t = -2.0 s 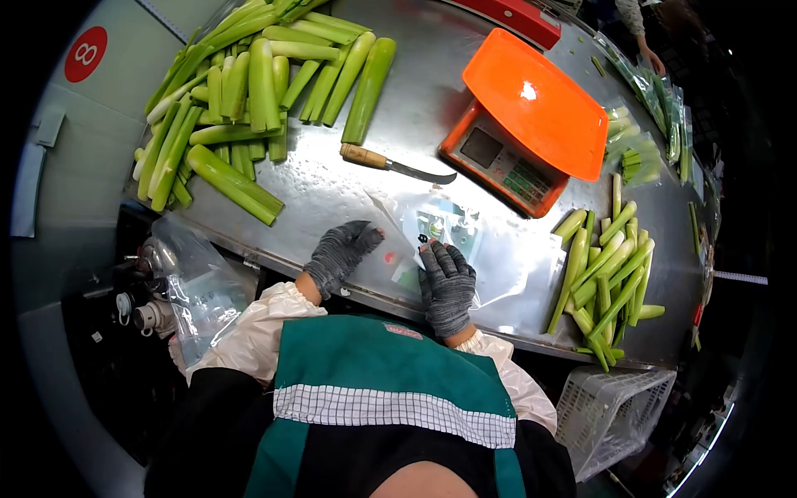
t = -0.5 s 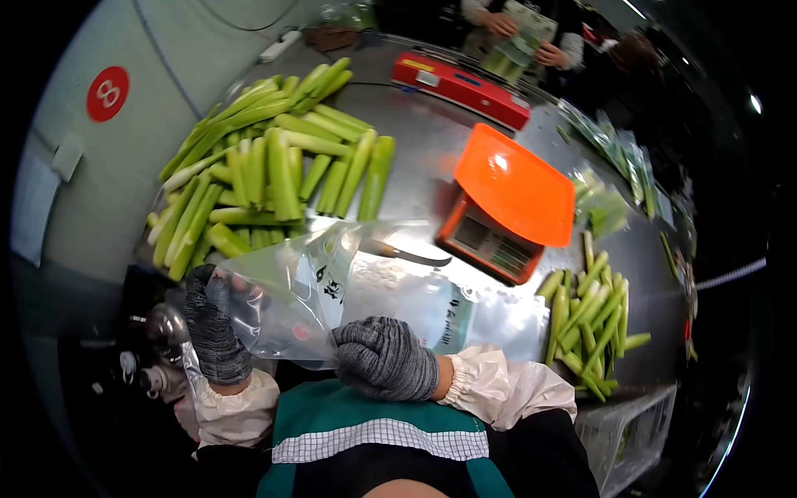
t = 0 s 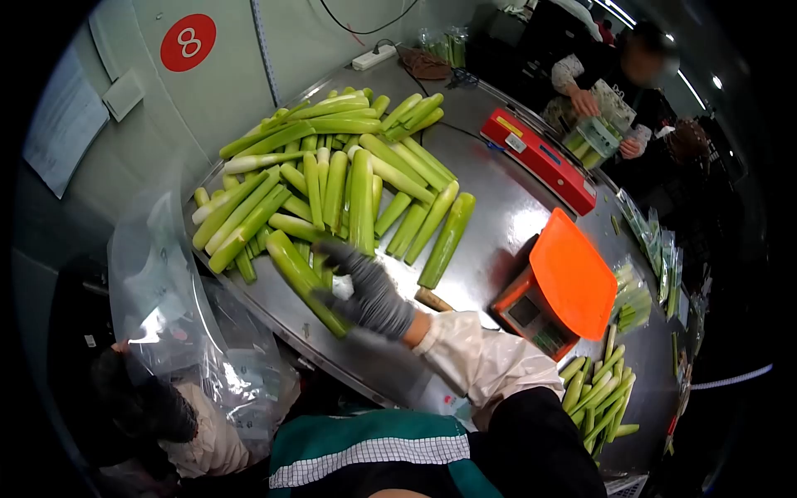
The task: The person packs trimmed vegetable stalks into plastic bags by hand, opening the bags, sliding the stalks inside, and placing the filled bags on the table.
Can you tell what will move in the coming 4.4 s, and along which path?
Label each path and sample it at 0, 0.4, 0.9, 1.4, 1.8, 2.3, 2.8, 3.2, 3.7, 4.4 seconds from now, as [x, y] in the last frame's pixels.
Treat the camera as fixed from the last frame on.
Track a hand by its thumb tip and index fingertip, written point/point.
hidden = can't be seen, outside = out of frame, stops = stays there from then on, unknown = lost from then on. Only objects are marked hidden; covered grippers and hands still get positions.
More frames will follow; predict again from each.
clear printed plastic bag: [156, 280] [182, 237] [212, 222] [206, 228] [191, 251] [377, 327] [391, 323] [390, 324] [407, 350] [415, 343]
bunch of green stalks: [411, 115] [411, 115] [422, 115] [421, 108] [452, 218] [475, 367] [480, 372] [457, 405] [448, 382] [418, 345]
thick green stalk: hidden hidden hidden hidden hidden [478, 352] [492, 365] [498, 388] stops
left hand: [129, 374]/[108, 348] [157, 277]/[146, 271] [184, 242]/[173, 238] [181, 246]/[169, 240] [164, 287]/[148, 271] [352, 361]/[354, 347] [432, 339]/[413, 339] [432, 335]/[419, 331] [445, 385]/[445, 369] [470, 406]/[483, 382]
right hand: [323, 287]/[331, 241] [414, 98]/[441, 106] [423, 99]/[441, 98] [413, 115]/[425, 98] [466, 273]/[480, 212] [492, 406]/[504, 370] [497, 411]/[512, 385] [486, 437]/[493, 407] [464, 428]/[473, 397] [437, 415]/[450, 386]

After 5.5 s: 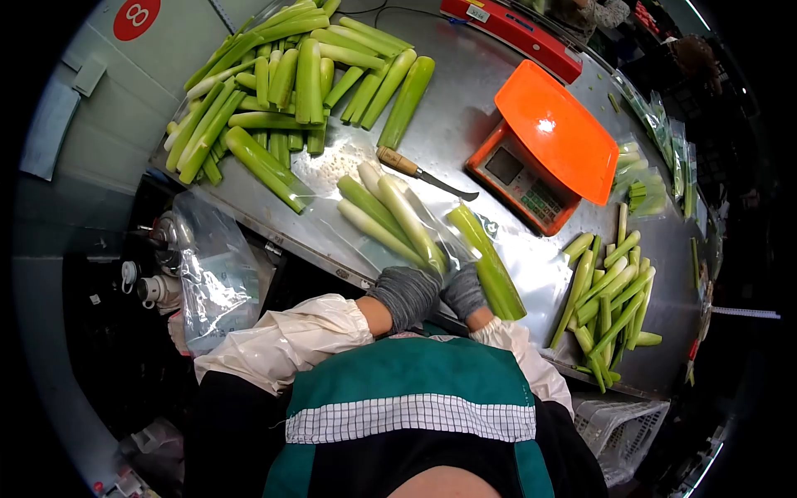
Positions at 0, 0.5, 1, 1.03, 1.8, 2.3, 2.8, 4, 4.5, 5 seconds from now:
clear printed plastic bag: [380, 214] [398, 219] [401, 217] [402, 217] [402, 219] [398, 225] [400, 209] [416, 277] [677, 243] [681, 136]
bunch of green stalks: [391, 222] [394, 219] [394, 216] [394, 216] [396, 218] [396, 223] [397, 207] [419, 279] [678, 227] [678, 131]
thick green stalk: [487, 263] [487, 263] [487, 263] [487, 263] [520, 325] [416, 257] [381, 205] hidden hidden hidden
left hand: [436, 307]/[423, 291] [451, 299]/[438, 293] [449, 301]/[438, 295] [449, 301]/[438, 294] [438, 313]/[441, 294] [432, 320]/[436, 297] [427, 255]/[422, 246] [368, 288]/[386, 251] [732, 156]/[726, 151] [695, 106]/[691, 106]
right hand: [419, 273]/[433, 249] [458, 296]/[468, 272] [452, 275]/[458, 259] [449, 274]/[454, 259] [528, 370]/[536, 349] [458, 299]/[457, 275] [485, 279]/[494, 258] [509, 293]/[521, 283] [751, 291]/[757, 291] [710, 157]/[709, 160]

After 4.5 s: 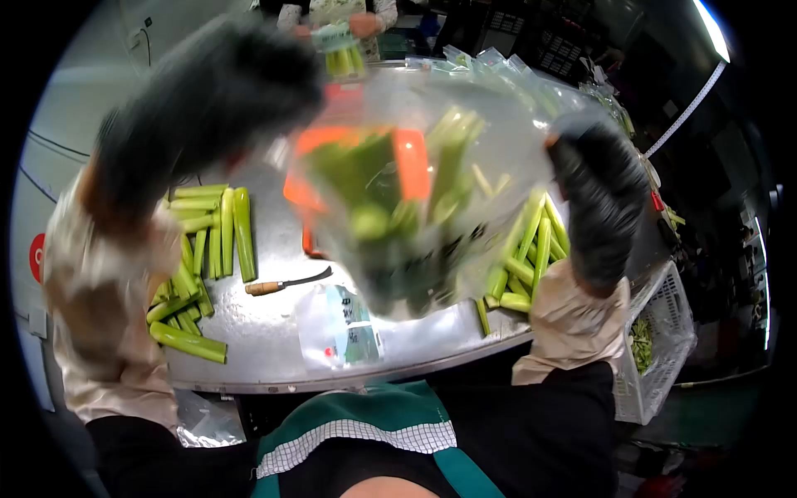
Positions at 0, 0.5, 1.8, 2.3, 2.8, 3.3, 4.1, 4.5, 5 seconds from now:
clear printed plastic bag: [417, 199] [471, 65] [450, 106] stops
bunch of green stalks: [405, 187] [465, 64] [450, 106] stops
clear printed plastic bag: [361, 326] [361, 326] [361, 326] [353, 320] [335, 322] [270, 342] [156, 381] [170, 379] [177, 378]
left hand: [307, 109]/[304, 112] [451, 31]/[451, 34] [279, 331]/[280, 332] [290, 332]/[289, 330] [296, 333]/[298, 334] [264, 362]/[245, 357] [158, 408]/[151, 403] [178, 400]/[166, 385] [184, 394]/[172, 382]
right hand: [548, 140]/[558, 129] [508, 54]/[512, 56] [342, 343]/[333, 308] [340, 335]/[328, 319] [333, 340]/[334, 320] [245, 343]/[262, 351] [197, 377]/[188, 365] [197, 234]/[185, 188] [188, 236]/[182, 198]

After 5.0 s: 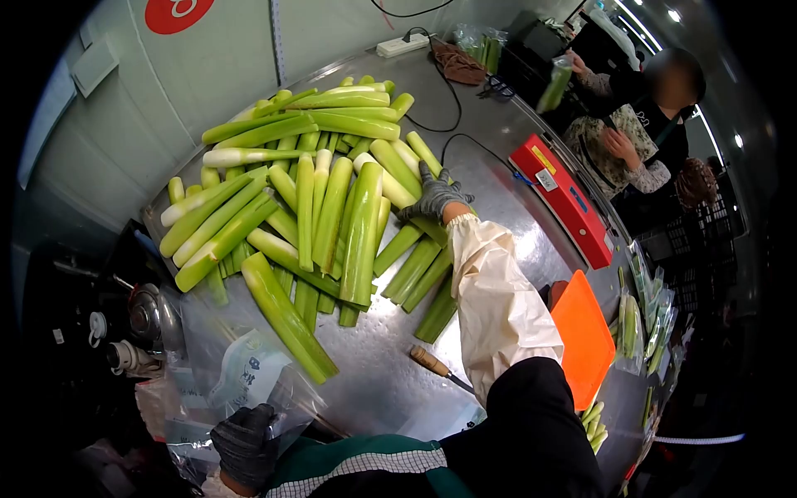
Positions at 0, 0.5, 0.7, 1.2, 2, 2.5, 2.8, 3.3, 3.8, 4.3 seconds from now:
clear printed plastic bag: [249, 367] [250, 365] [252, 365] [256, 364] [255, 364] [253, 370] [260, 407] [327, 428] stops
bunch of green and white stalks: [405, 177] [406, 170] [411, 166] [423, 172] [438, 171] [483, 216] [460, 400] [443, 420] [451, 430] [420, 436]
left hand: [273, 431]/[269, 413] [270, 428]/[269, 410] [270, 427]/[269, 411] [272, 423]/[271, 410] [274, 426]/[272, 402] [280, 439]/[272, 417] [292, 448]/[286, 440] [368, 460]/[368, 450] [378, 455]/[373, 442] [384, 467]/[392, 449]
right hand: [401, 220]/[425, 164] [415, 211]/[435, 161] [430, 207]/[441, 169] [452, 209]/[452, 166] [482, 203]/[470, 147] [508, 287]/[530, 227] [475, 436]/[505, 401] [458, 461]/[476, 438] [451, 480]/[468, 464] [439, 478]/[449, 457]

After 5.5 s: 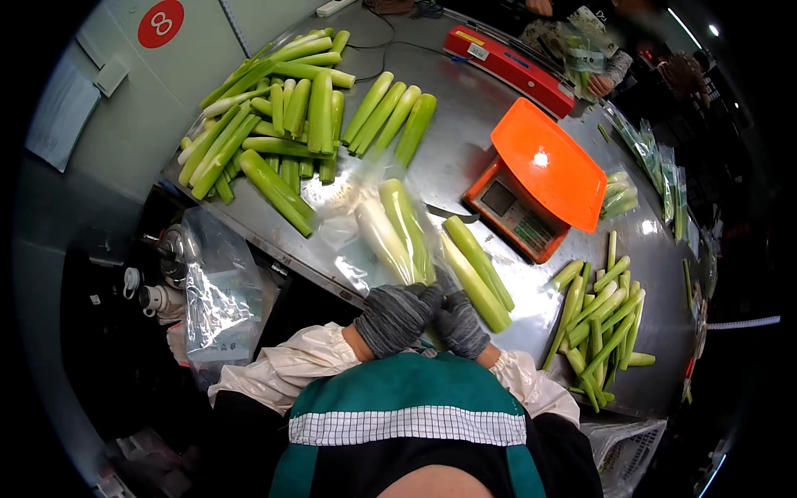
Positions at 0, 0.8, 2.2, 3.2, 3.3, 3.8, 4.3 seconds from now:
clear printed plastic bag: [386, 234] [382, 248] [394, 252] [399, 263] [397, 261] [388, 266] [394, 269]
bunch of green and white stalks: [401, 239] [388, 252] [397, 255] [408, 268] [399, 264] [391, 266] [397, 271]
left hand: [429, 306]/[435, 291] [440, 317]/[442, 290] [453, 291]/[447, 288] [444, 325]/[442, 314] [440, 329]/[437, 318] [433, 330]/[424, 319] [419, 338]/[410, 330]
right hand: [419, 298]/[423, 278] [486, 315]/[504, 284] [492, 364]/[477, 328] [453, 338]/[458, 311] [438, 328]/[437, 306] [465, 313]/[466, 304] [471, 300]/[471, 292]

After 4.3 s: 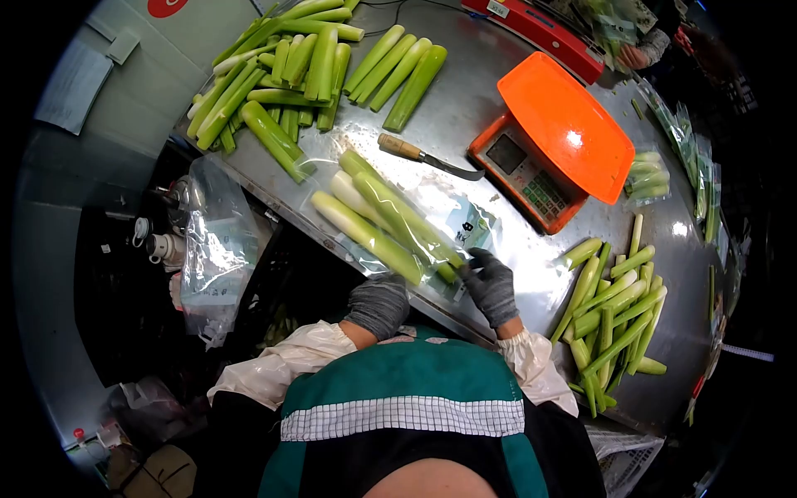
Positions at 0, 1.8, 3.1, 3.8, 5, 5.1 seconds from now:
clear printed plastic bag: [384, 222] [711, 229] [651, 152] stops
bunch of green and white stalks: [386, 224] [688, 240] [650, 152] stops
clear printed plastic bag: [477, 243] [477, 243] [477, 243] [462, 247] [420, 232] [418, 225]
left hand: [400, 299]/[393, 289] [725, 115]/[715, 101] [460, 163]/[451, 163] [388, 240]/[384, 208] [420, 208]/[416, 216] [405, 208]/[411, 215]

